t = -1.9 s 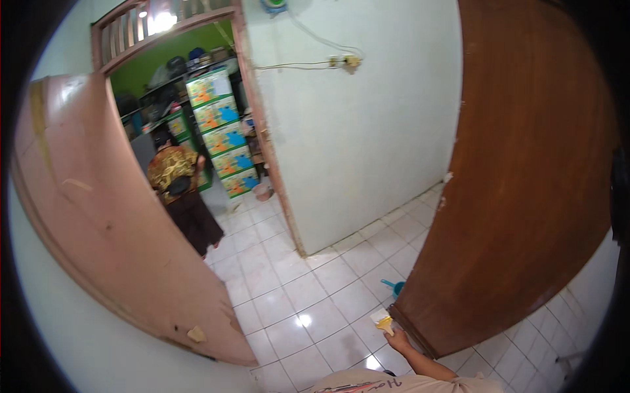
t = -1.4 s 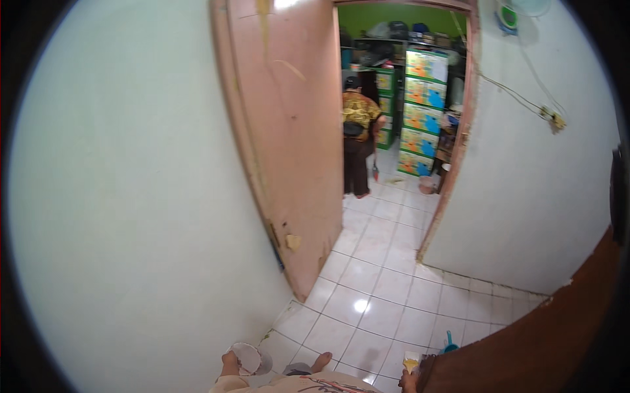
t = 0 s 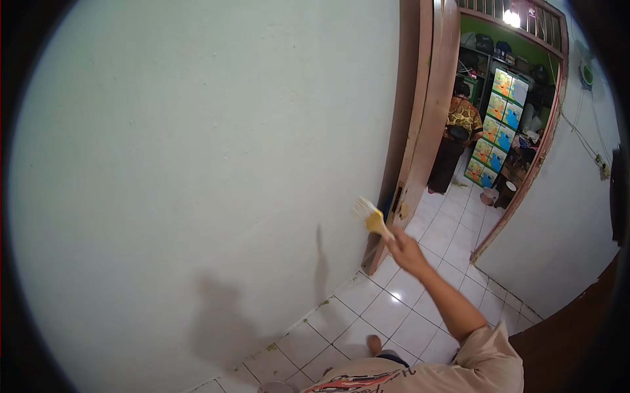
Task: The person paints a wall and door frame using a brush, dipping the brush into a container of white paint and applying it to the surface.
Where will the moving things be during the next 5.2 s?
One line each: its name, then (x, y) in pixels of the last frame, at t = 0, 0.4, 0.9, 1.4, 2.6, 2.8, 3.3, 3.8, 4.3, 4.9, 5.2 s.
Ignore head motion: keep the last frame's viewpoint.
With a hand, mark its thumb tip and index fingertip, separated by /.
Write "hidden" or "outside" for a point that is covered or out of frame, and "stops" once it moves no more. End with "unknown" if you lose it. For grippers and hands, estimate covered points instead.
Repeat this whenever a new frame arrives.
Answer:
wooden paintbrush with red tip: (375, 222) (331, 105) (315, 4) (325, 159) (335, 195) (337, 126) (355, 72) (367, 129) (345, 127) (338, 190) (340, 95)
small white paint bucket with handle: (279, 388) hidden hidden hidden hidden hidden hidden hidden outside stops
left hand: (269, 372)/(273, 373) (268, 363)/(271, 363) (271, 364)/(274, 363) (272, 358)/(275, 358) (277, 369)/(280, 368) (274, 365)/(277, 365) (273, 365)/(277, 365) (270, 363)/(274, 363) outside stops
right hand: (387, 237)/(386, 232) (360, 111)/(354, 102) (340, 17)/(334, 11) (341, 170)/(334, 153) (349, 198)/(343, 189) (350, 125)/(347, 120) (365, 86)/(365, 78) (377, 129)/(376, 126) (356, 144)/(353, 134) (346, 189)/(344, 184) (355, 112)/(351, 104)

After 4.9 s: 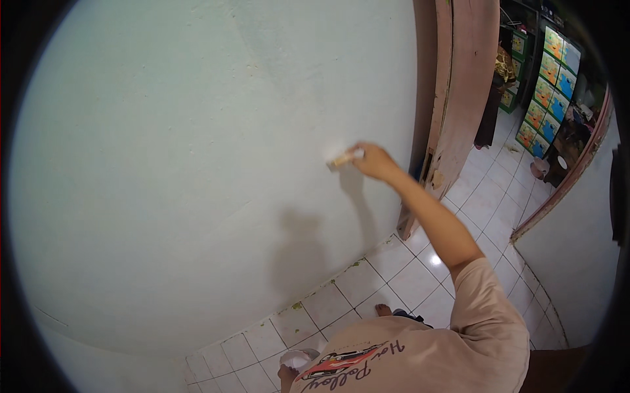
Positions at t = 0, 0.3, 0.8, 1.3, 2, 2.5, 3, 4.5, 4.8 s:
wooden paintbrush with red tip: (344, 159) (312, 53) (355, 227) (447, 309) (475, 319) (469, 356) (519, 304) (543, 212) (546, 181)
small white paint bucket with handle: (299, 362) (299, 359) (300, 356) (294, 339) (341, 283) (394, 262) (423, 246) (473, 198) (485, 178)
left hand: (283, 362)/(287, 362) (285, 362)/(288, 362) (285, 352)/(291, 355) (301, 319)/(303, 324) (338, 267)/(336, 274) (387, 246)/(385, 254) (422, 236)/(420, 243) (471, 188)/(469, 191) (482, 172)/(482, 176)
right hand: (352, 159)/(352, 152) (332, 73)/(332, 62) (361, 236)/(361, 228) (447, 310)/(445, 317) (473, 321)/(473, 325) (466, 356)/(464, 361) (518, 303)/(517, 311) (544, 213)/(544, 219) (547, 183)/(547, 188)

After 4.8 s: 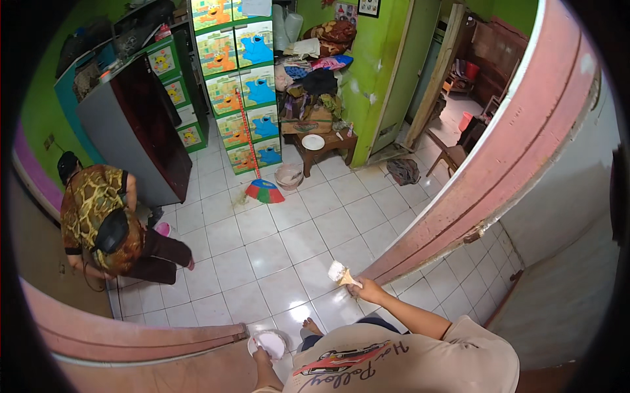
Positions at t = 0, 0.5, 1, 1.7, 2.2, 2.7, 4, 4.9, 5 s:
wooden paintbrush with red tip: (345, 278) (333, 255) (322, 220) (366, 200) (383, 214) (396, 237) (393, 217) (401, 110) (400, 108)
small white paint bucket with handle: (269, 345) (244, 322) (218, 306) (248, 221) (275, 185) (288, 175) (318, 162) (371, 107) (374, 105)
left hand: (259, 343)/(264, 347) (230, 317)/(237, 321) (206, 299)/(211, 303) (241, 215)/(244, 223) (267, 177)/(267, 182) (288, 166)/(285, 167) (322, 156)/(321, 160) (366, 95)/(370, 104) (370, 93)/(374, 102)
right hand: (352, 286)/(355, 281) (336, 259)/(340, 262) (321, 224)/(323, 230) (364, 202)/(363, 208) (381, 215)/(381, 222) (395, 238)/(392, 243) (391, 219)/(388, 223) (412, 112)/(408, 113) (411, 110)/(407, 111)

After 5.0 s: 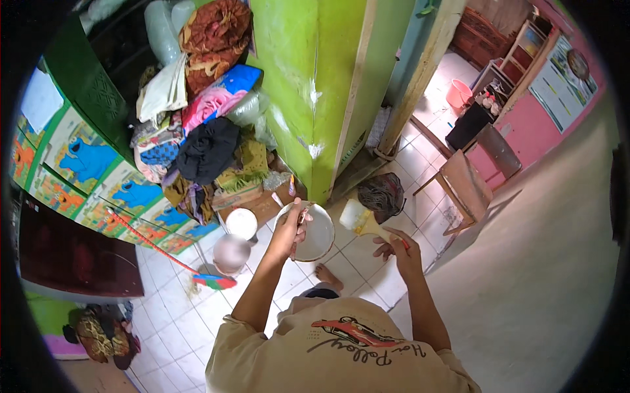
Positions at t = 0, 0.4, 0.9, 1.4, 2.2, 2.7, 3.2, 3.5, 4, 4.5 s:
wooden paintbrush with red tip: (368, 224) (349, 201) (298, 184) (278, 188) (298, 192) (306, 217) (310, 222) (313, 218) (316, 207) (326, 188)
small white paint bucket with handle: (306, 232) (311, 205) (293, 187) (304, 194) (317, 186) (305, 222) (305, 233) (310, 225) (314, 212) (312, 212)
left hand: (295, 199)/(307, 216) (285, 177)/(312, 198) (266, 154)/(298, 173) (261, 157)/(297, 172) (278, 161)/(309, 176) (285, 204)/(299, 212) (301, 218)/(304, 225) (294, 212)/(306, 216) (306, 204)/(313, 206) (286, 201)/(304, 204)
right hand: (394, 236)/(384, 228) (368, 201)/(362, 198) (304, 189)/(304, 183) (284, 202)/(273, 205) (297, 197)/(285, 194) (316, 219)/(312, 215) (319, 221)/(315, 218) (323, 217)/(321, 213) (325, 208)/(324, 204) (339, 177)/(338, 182)

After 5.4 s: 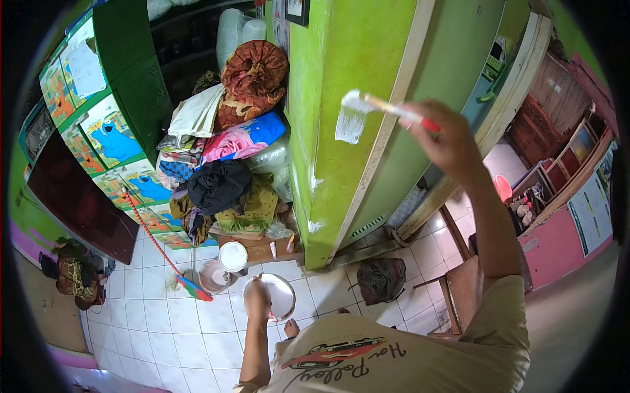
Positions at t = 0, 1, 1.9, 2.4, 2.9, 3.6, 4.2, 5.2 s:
wooden paintbrush with red tip: (384, 106) (351, 163) (337, 191) (384, 4) (331, 190) (386, 87) (401, 70) (278, 250)
small white paint bucket with handle: (270, 299) (273, 297) (275, 296) (275, 297) (273, 297) (273, 300) (278, 284) (278, 265)
left hand: (254, 277)/(264, 287) (263, 276)/(270, 286) (268, 275)/(272, 285) (267, 278)/(272, 287) (267, 277)/(272, 286) (266, 278)/(271, 288) (266, 263)/(274, 274) (243, 223)/(281, 246)
right hand: (409, 126)/(408, 107) (369, 184)/(361, 162) (352, 216)/(347, 197) (407, 41)/(406, 17) (346, 211)/(342, 194) (397, 131)/(399, 110) (410, 120)/(413, 95) (288, 255)/(292, 248)

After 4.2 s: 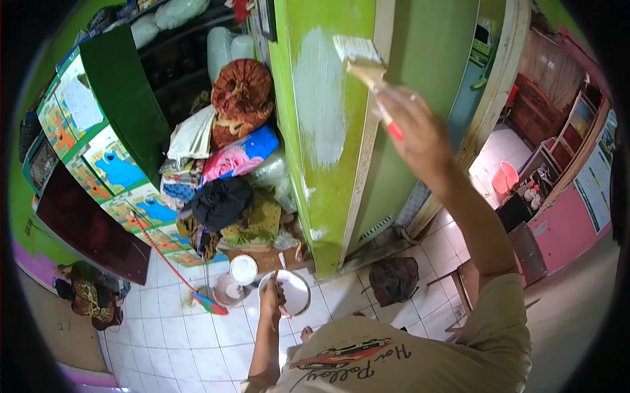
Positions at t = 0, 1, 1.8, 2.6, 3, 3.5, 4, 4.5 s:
wooden paintbrush with red tip: (367, 72) (278, 261) (277, 261) (332, 255) (358, 212) (354, 178) (359, 134) (348, 216)
small white paint bucket with handle: (285, 294) (277, 275) (274, 283) (283, 273) (286, 285) (280, 305) (279, 298) (285, 300)
left hand: (271, 274)/(280, 284) (240, 238)/(279, 257) (237, 243)/(277, 262) (238, 243)/(276, 256) (252, 265)/(280, 273) (250, 283)/(273, 292) (252, 281)/(273, 291) (259, 277)/(277, 290)
right hand: (384, 121)/(382, 96) (288, 265)/(291, 258) (283, 269)/(288, 258) (361, 261)/(354, 261) (373, 231)/(370, 222) (366, 189)/(365, 184) (372, 165)/(372, 154) (356, 227)/(357, 223)

